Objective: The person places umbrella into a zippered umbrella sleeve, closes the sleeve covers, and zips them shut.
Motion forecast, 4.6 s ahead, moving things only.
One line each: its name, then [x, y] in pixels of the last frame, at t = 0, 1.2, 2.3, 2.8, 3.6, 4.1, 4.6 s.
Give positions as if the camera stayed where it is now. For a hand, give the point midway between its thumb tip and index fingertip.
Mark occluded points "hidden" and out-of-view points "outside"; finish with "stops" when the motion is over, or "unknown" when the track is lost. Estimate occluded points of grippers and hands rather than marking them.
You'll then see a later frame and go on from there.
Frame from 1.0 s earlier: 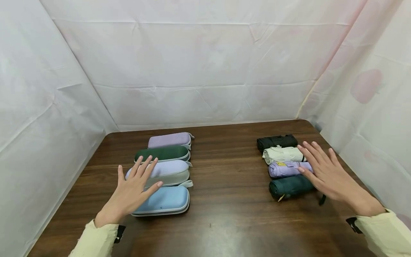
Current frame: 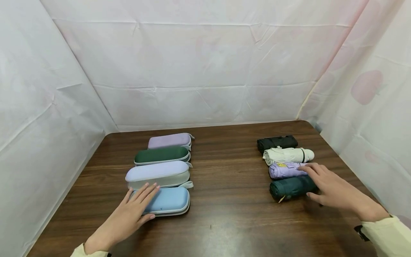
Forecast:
light blue zippered case: [161, 201] [163, 201] [210, 189] [226, 183] [222, 185] [224, 184] [225, 183]
dark green folded umbrella: [295, 186] [295, 186] [295, 186] [295, 188] [279, 191] [266, 189] [255, 187]
left hand: [156, 203] [157, 202] [205, 185] [223, 179] [220, 182] [221, 181] [222, 178]
right hand: [301, 182] [292, 189] [292, 190] [292, 189] [278, 191] [265, 189] [254, 186]

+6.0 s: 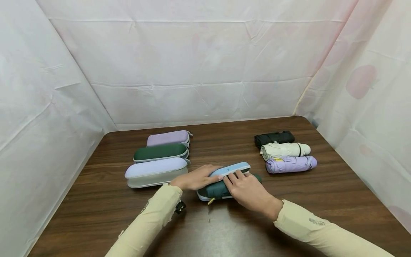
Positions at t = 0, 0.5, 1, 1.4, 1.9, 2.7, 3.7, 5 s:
light blue zippered case: [224, 178] [222, 178] [223, 179] [224, 180] [224, 183] [226, 185] [223, 191] [223, 190]
dark green folded umbrella: [233, 185] [229, 184] [225, 186] [225, 186] [224, 188] [227, 193] hidden hidden
left hand: [222, 173] [221, 172] [222, 173] [222, 176] [222, 177] [224, 184] [202, 182] [191, 200]
right hand: [227, 184] [226, 182] [221, 185] [246, 186] [242, 196] [238, 184] [231, 193] [231, 193]

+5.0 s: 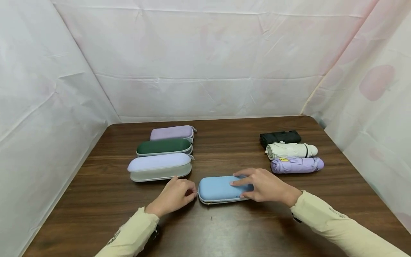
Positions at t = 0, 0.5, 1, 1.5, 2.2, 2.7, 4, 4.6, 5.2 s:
left hand: [193, 197] [196, 200] [200, 203] [216, 208] [218, 216] [212, 220] [198, 209] stops
right hand: [235, 192] [233, 194] [232, 195] [229, 196] [219, 193] [220, 186] [230, 191] stops

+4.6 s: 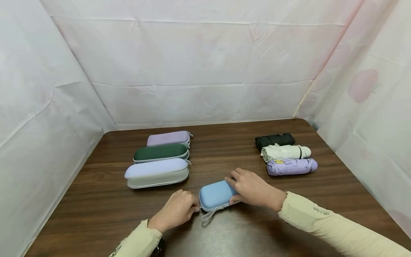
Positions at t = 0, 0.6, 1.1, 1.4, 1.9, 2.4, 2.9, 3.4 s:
light blue zippered case: [226, 193] [226, 192] [226, 192] [227, 191] [226, 190] [227, 191] [228, 189] [227, 168]
left hand: [195, 213] [197, 215] [198, 212] [202, 213] [201, 208] [205, 190] [208, 188] [207, 170]
right hand: [227, 193] [226, 193] [226, 192] [225, 192] [228, 192] [242, 193] [242, 190] [241, 170]

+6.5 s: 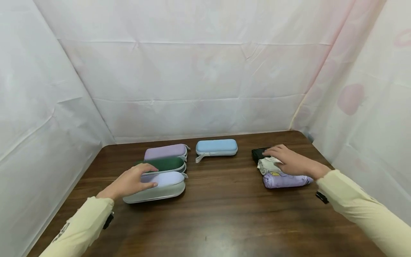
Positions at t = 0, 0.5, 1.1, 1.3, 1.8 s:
pale lavender zippered case: [154, 186] [154, 187] [156, 189] [160, 189] [177, 186]

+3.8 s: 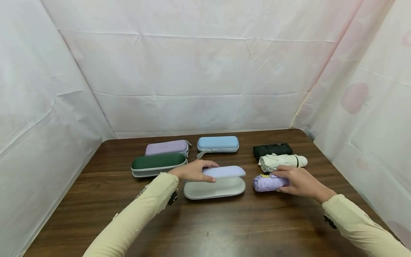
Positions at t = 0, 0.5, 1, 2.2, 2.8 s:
purple folded umbrella: hidden [265, 184] [249, 184] [225, 191] [224, 190]

